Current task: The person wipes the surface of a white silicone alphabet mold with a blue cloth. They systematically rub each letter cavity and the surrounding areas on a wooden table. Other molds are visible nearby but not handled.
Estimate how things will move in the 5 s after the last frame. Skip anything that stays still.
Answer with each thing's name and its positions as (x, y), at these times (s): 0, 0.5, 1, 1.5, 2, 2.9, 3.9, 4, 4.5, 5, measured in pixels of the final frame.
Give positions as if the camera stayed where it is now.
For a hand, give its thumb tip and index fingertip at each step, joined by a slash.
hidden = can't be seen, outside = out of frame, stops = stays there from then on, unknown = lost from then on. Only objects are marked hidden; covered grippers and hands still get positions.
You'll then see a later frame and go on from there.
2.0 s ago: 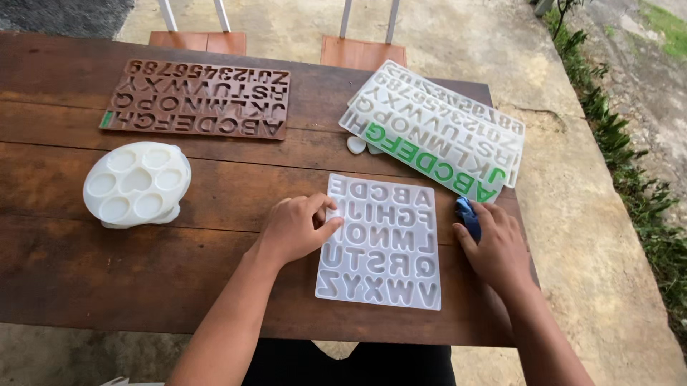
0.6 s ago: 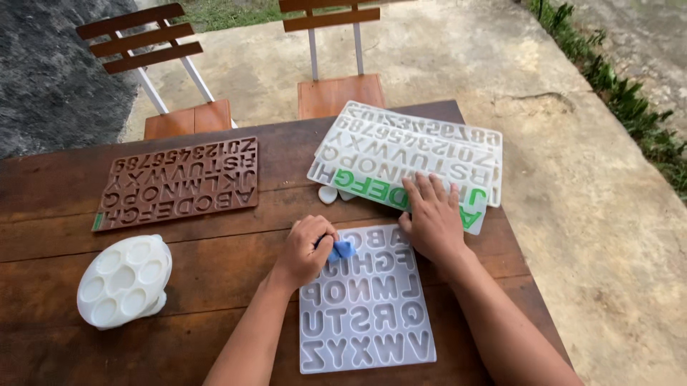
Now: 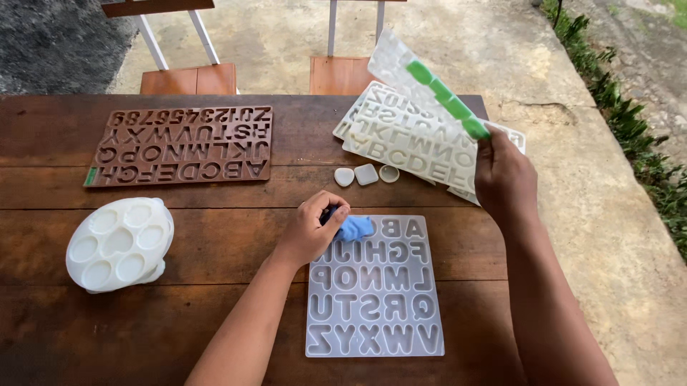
white silicone alphabet mold with rounded letters: (372, 283) (372, 283) (372, 283) (378, 286) (399, 299) (399, 304) (392, 304) stops
blue cloth: (350, 225) (346, 226) (363, 224) (369, 215) (355, 223) (341, 236) (357, 227) (354, 229) (342, 244) (337, 243)
white alphabet mold with green-filled letters: (432, 91) (397, 152) (403, 153) stops
left hand: (347, 207)/(347, 210) (351, 236)/(348, 195) (359, 232)/(355, 216) (329, 245)/(316, 228) (349, 256)/(341, 222) (338, 248)/(331, 232) (336, 247)/(339, 231) (336, 247)/(340, 234) (337, 258)/(340, 233) (336, 260)/(339, 235)
right hand: (480, 141)/(478, 134) (412, 192)/(409, 169) (370, 230)/(370, 195) (372, 235)/(368, 228) (361, 226)/(358, 208) (347, 244)/(344, 234) (365, 234)/(368, 223) (362, 235)/(364, 225) (348, 258)/(352, 250) (347, 252)/(347, 242)

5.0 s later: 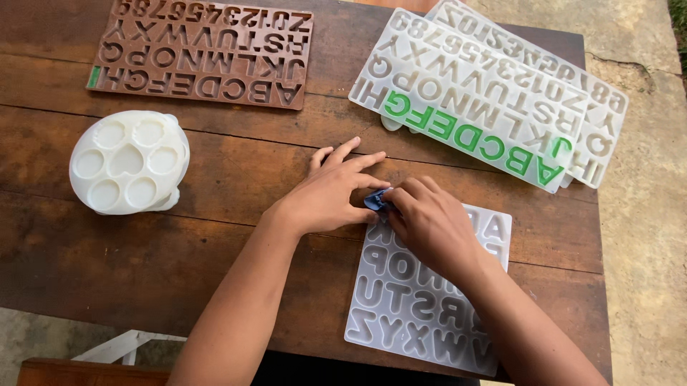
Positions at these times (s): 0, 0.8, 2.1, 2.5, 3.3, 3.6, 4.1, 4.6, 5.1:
white silicone alphabet mold with rounded letters: (432, 282) (432, 283) (426, 282) (412, 243) (432, 251) stops
blue cloth: (378, 200) (375, 203) (413, 200) (403, 192) (395, 183) (416, 178) (407, 155) (437, 204) (424, 190)
left hand: (378, 222)/(383, 192) (375, 221)/(382, 193) (386, 203)/(377, 197) (357, 173)/(350, 173) (380, 180)/(374, 174) (405, 182)/(407, 165) (358, 133)/(366, 135) (434, 209)/(437, 194) (391, 177)/(384, 174)
right hand: (388, 213)/(390, 201) (380, 216)/(383, 206) (420, 219)/(420, 197) (411, 201)/(399, 182) (403, 198)/(400, 180) (416, 186)/(420, 159) (478, 157)/(470, 150) (477, 187)/(474, 179) (460, 172)/(461, 164)

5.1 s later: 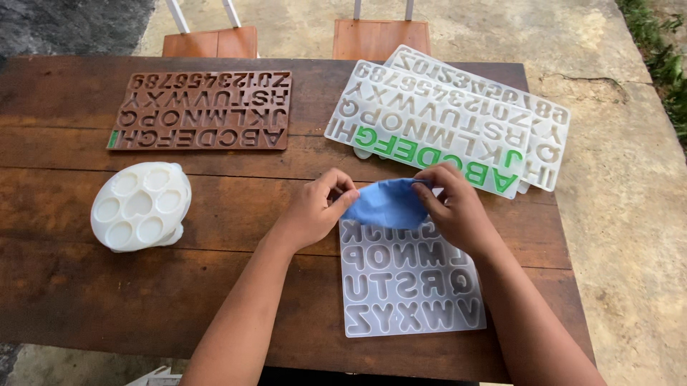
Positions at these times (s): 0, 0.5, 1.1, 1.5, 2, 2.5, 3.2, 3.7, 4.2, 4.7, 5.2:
blue cloth: (388, 203) (397, 216) (383, 199) (380, 192) (383, 200) (359, 222) (376, 207) (377, 203) (377, 197) (377, 205) (378, 182)
left hand: (356, 193)/(351, 192) (394, 217)/(391, 217) (375, 188)/(368, 174) (366, 189)/(361, 180) (352, 188)/(352, 194) (356, 203)/(345, 205) (353, 194)/(346, 192) (345, 191)/(360, 181) (338, 168)/(347, 171) (368, 200)/(360, 195) (345, 169)/(351, 166)
right hand: (417, 185)/(418, 178) (414, 198)/(421, 183) (413, 192)/(417, 173) (402, 196)/(401, 177) (437, 193)/(427, 202) (393, 207)/(394, 191) (397, 206)/(404, 213) (401, 203)/(405, 206) (402, 201)/(408, 207) (406, 197)/(409, 195) (417, 172)/(420, 187)

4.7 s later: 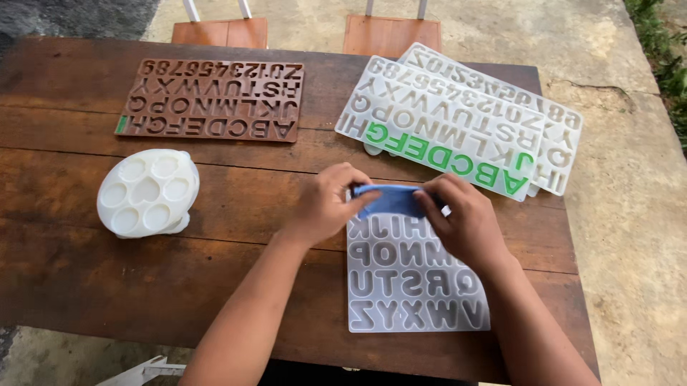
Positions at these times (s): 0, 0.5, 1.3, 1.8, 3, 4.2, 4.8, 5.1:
blue cloth: (388, 200) (388, 178) (386, 185) (387, 190) (384, 217) (409, 205) (384, 198) (380, 197)
left hand: (380, 195)/(371, 190) (357, 163)/(362, 161) (349, 159)/(359, 158) (374, 189)/(373, 181) (371, 208)/(381, 217) (401, 214)/(401, 211) (358, 201)/(371, 200) (370, 205)/(365, 205)
right hand: (417, 194)/(420, 192) (428, 169)/(431, 184) (417, 184)/(418, 182) (418, 191)/(419, 182) (392, 224)/(391, 230) (413, 194)/(410, 195) (422, 205)/(409, 206) (410, 211)/(401, 216)

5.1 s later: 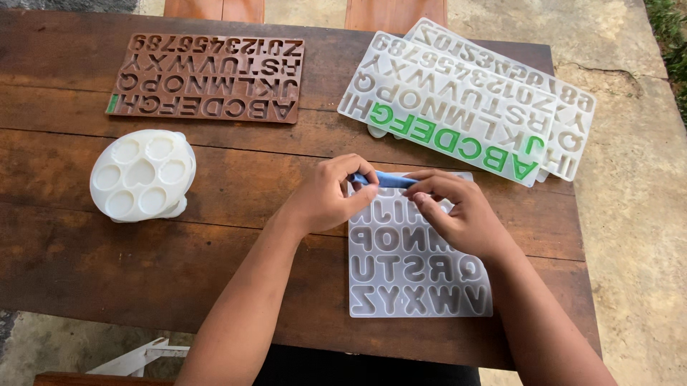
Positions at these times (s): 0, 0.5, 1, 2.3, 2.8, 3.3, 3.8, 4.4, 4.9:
blue cloth: (386, 180) (392, 183) (409, 174) (379, 177) (376, 185) hidden hidden (388, 196) (390, 186)
left hand: (375, 189)/(370, 188) (396, 183)/(393, 176) (406, 183)/(403, 179) (376, 201)/(370, 177) stops
right hand: (417, 195)/(408, 200) (408, 192)/(405, 182) (421, 182)/(418, 172) (380, 180)/(393, 175) (382, 183)/(387, 181) (387, 193)/(390, 196) (387, 196)/(387, 197) (395, 203)/(397, 198) (388, 192)/(385, 183)

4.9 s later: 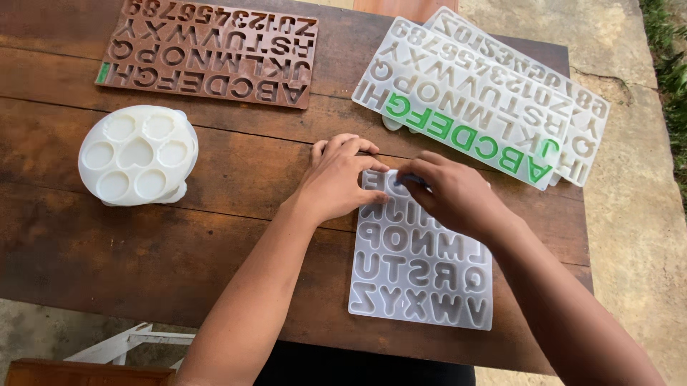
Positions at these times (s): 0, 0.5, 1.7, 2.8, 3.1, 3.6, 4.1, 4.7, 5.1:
white silicone alphabet mold with rounded letters: (424, 249) (424, 256) (419, 259) (444, 264) (442, 271) (437, 275) (434, 276) (400, 252) (402, 252)
blue cloth: (409, 181) (448, 188) (426, 193) (422, 210) (418, 220) (417, 225) (422, 212) (456, 184) (435, 182)
left hand: (389, 200)/(385, 173) (398, 203)/(388, 185) (395, 202)/(395, 188) (401, 218)/(399, 203) (399, 219)/(400, 204) (396, 221)/(403, 205) (395, 217)/(406, 204) (415, 208)/(408, 185) (417, 208)/(411, 184)
right hand: (407, 188)/(403, 178) (440, 197)/(435, 179) (423, 196)/(425, 194) (421, 216)/(426, 213) (418, 227)/(417, 219) (430, 228)/(428, 225) (431, 220)/(435, 213) (449, 186)/(448, 170) (429, 185)/(426, 171)

